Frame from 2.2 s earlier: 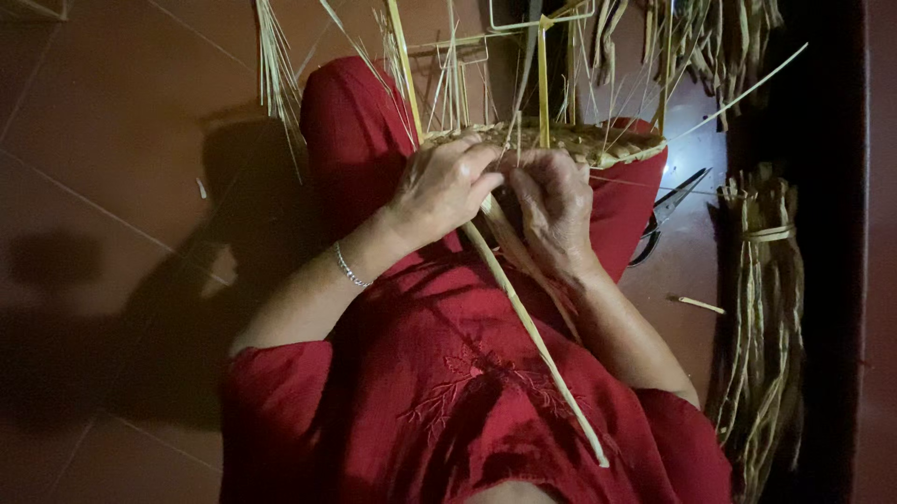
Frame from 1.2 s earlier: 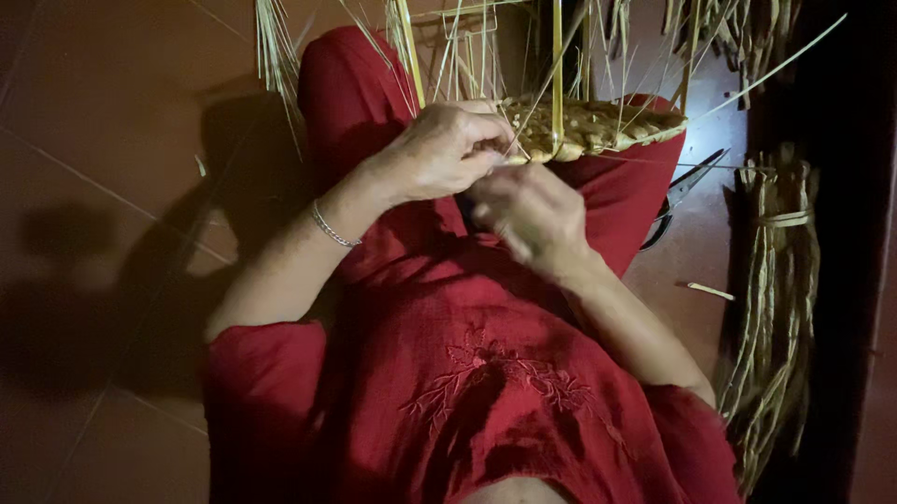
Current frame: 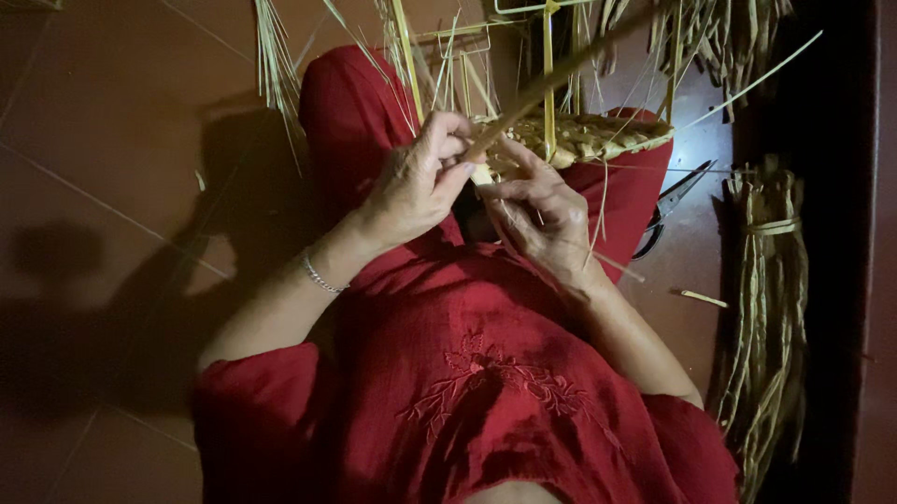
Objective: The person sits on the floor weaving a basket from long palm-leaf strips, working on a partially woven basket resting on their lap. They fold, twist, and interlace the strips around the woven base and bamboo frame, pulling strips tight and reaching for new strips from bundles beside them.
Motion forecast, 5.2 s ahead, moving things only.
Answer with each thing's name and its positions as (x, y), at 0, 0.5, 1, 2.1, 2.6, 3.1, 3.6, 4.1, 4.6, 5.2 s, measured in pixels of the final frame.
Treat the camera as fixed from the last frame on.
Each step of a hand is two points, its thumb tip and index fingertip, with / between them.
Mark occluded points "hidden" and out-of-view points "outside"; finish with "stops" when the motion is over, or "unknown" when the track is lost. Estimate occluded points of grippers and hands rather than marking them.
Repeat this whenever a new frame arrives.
partly woven basket with yellow frame: (535, 95) (565, 65) (607, 44) (593, 57) (532, 64) (531, 42) (502, 62) (598, 54) (653, 45) (660, 35)
long dried palm-leaf strip: hidden hidden hidden hidden hidden hidden (890, 320) (784, 246) (866, 234) (842, 113)
left hand: (468, 160)/(465, 139) (482, 145)/(473, 125) (545, 141)/(548, 133) (526, 115)/(520, 111) (452, 152)/(439, 136) (433, 143)/(418, 140) (423, 149)/(406, 149) (528, 155)/(526, 143) (582, 157)/(580, 149) (588, 173)/(579, 176)
right hand: (496, 204)/(489, 190) (514, 174)/(514, 155) (605, 135)/(624, 95) (576, 227)/(583, 214) (700, 267)/(717, 236) (877, 229)/outside (882, 259)/outside (789, 263)/(781, 261) (764, 194)/(764, 208) (607, 146)/(657, 119)

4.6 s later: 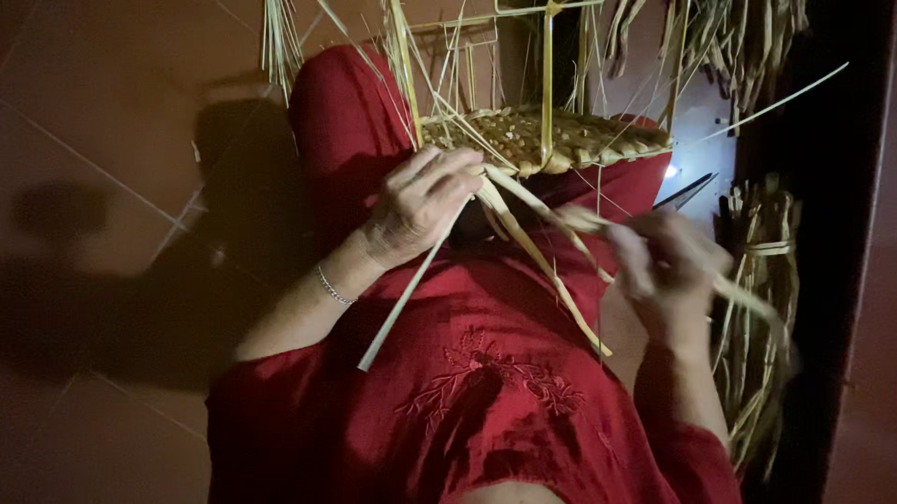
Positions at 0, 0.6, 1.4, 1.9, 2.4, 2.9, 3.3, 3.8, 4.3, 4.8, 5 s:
partly woven basket with yellow frame: (535, 95) (531, 91) (529, 99) (526, 110) (532, 104) (530, 112) (532, 117) (540, 106) (543, 92) (538, 104) (534, 106)
long dried palm-leaf strip: (687, 266) (663, 168) (594, 271) (500, 242) (554, 282) (534, 278) (549, 282) (555, 278) (545, 264) (526, 256) (505, 207)
left hand: (480, 181)/(478, 175) (474, 197)/(464, 199) (488, 165)/(482, 158) (487, 169)/(482, 164) (485, 169)/(486, 157) (487, 176)/(481, 140) (510, 185)/(506, 184) (504, 194)/(521, 183) (525, 167)/(524, 159) (531, 158)/(520, 169) (531, 146)/(516, 156)
right hand: (618, 226)/(622, 237) (497, 175)/(532, 157) (541, 212)/(546, 192) (508, 238)/(514, 226) (515, 181)/(514, 170) (523, 223)/(528, 205) (540, 214)/(530, 221) (563, 195)/(537, 188) (545, 182)/(543, 169) (548, 210)/(558, 200) (498, 255)/(512, 232)

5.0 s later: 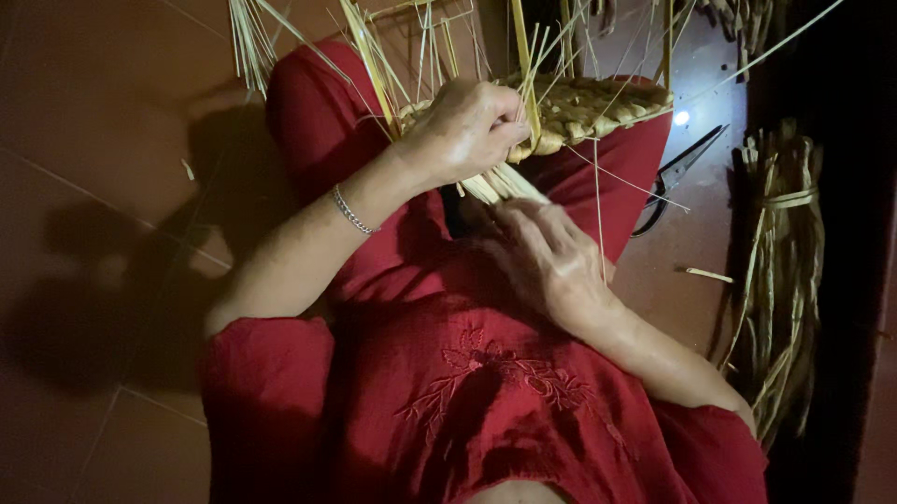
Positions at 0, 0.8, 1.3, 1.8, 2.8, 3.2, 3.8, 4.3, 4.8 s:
partly woven basket with yellow frame: (521, 77) (519, 61) (528, 52) (523, 49) (516, 59) (513, 61) (515, 63) (516, 58) (518, 48)
long dried palm-leaf strip: (498, 193) (495, 202) (609, 292) (605, 289) (591, 286) (518, 205) (513, 212) (737, 167) (767, 154)
left hand: (524, 121)/(508, 134) (522, 140)/(522, 140) (499, 197)/(535, 158) (520, 149)/(523, 133) (511, 130)/(489, 132) (499, 122)/(487, 116) (505, 125)/(489, 117) (500, 117)/(494, 108) (544, 152)/(544, 107)
right hand: (495, 246)/(507, 220) (498, 242)/(498, 198) (560, 177)/(548, 141) (574, 137)/(555, 113) (540, 193)/(540, 183) (531, 193)/(557, 182) (539, 260)/(544, 225) (585, 135)/(593, 114) (586, 157)/(597, 107)

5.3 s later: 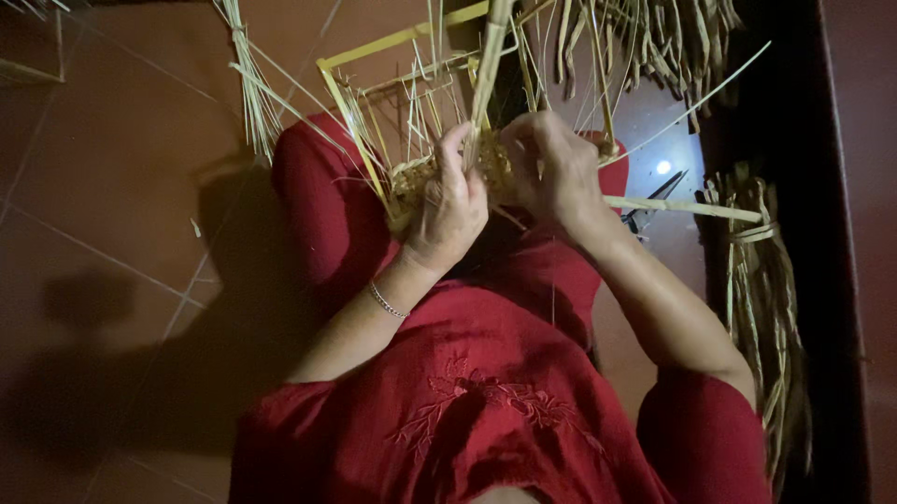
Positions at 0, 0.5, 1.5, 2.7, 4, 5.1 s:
partly woven basket with yellow frame: (469, 119) (469, 125) (475, 140) (473, 130) (468, 133) (462, 121)
long dried palm-leaf strip: (491, 63) (437, 57) (462, 95) (438, 87) (526, 144) (520, 162)
left hand: (473, 167)/(466, 127) (496, 184)/(493, 180) (467, 218)/(475, 212) (458, 157)/(462, 91) (465, 19)/(471, 23) outside
right hand: (512, 143)/(516, 131) (498, 137)/(482, 103) (528, 182)/(521, 148) (540, 140)/(540, 144) (587, 219)/(559, 228) (599, 231)/(565, 258)

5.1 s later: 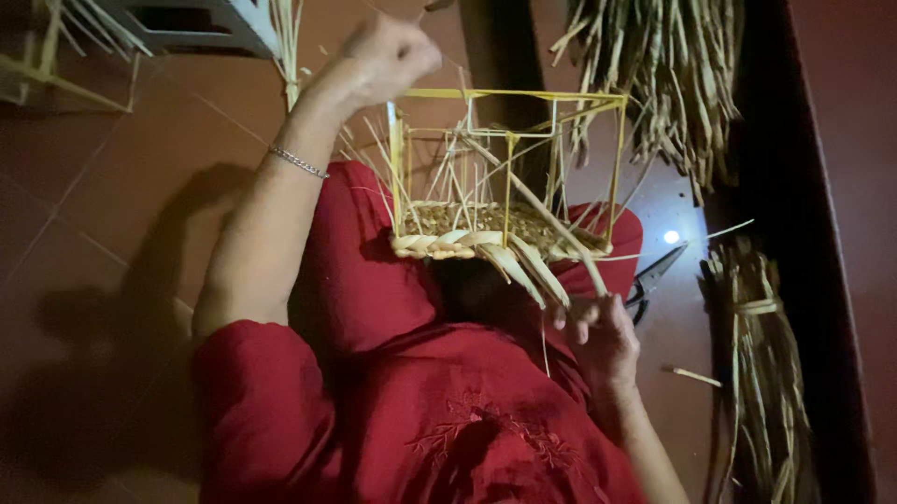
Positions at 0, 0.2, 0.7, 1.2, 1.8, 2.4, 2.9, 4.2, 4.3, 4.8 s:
partly woven basket with yellow frame: (505, 182) (505, 180) (505, 180) (507, 187) (504, 184) (503, 198) (503, 208) (500, 215) stops
long dried palm-leaf strip: (554, 224) (558, 218) (593, 256) (684, 300) (688, 304) (690, 336) (672, 349) (642, 348) (638, 358) (577, 444)
left hand: (440, 52)/(421, 70) (440, 88)/(439, 98) (438, 90)/(446, 83) (391, 115)/(382, 121) (390, 126)/(383, 116) (392, 140)/(373, 113) (491, 280)/(500, 242) (514, 281)/(519, 270) (515, 271)/(513, 266) (526, 269)/(515, 261)
right hand: (624, 296)/(589, 318) (611, 303)/(584, 280) (625, 336)/(614, 325) (618, 342)/(599, 339) (603, 339)/(588, 337) (611, 348)/(596, 346) (593, 347)/(620, 306) (578, 314)/(568, 303) (573, 319)/(566, 302) (527, 360)/(512, 335)

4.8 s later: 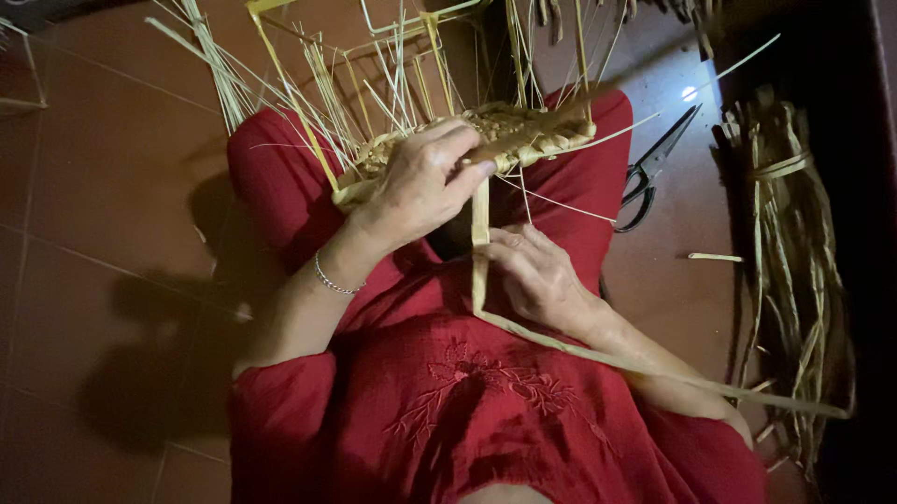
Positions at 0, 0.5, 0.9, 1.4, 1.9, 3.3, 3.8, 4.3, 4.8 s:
long dried palm-leaf strip: (575, 350) (550, 331) (573, 336) (576, 334) (581, 330) (585, 312) (554, 328) (525, 355) (553, 340)
dried palm-leaf strip: hidden hidden hidden hidden hidden hidden hidden (817, 327) (879, 245)
left hand: (491, 165)/(476, 158) (475, 178)/(485, 139) (498, 171)/(508, 157) (493, 154)/(487, 144) (479, 165)/(484, 140) (495, 133)/(481, 133) (467, 161)/(462, 157) (444, 190)/(438, 187) (469, 183)/(465, 175)
right hand: (513, 269)/(487, 247) (551, 209)/(558, 175) (539, 208)/(544, 200) (515, 181)/(513, 147) (507, 164)/(501, 151) (520, 179)/(554, 198) (649, 192)/(663, 193) (819, 210)/(854, 204) (848, 261)/(880, 247)

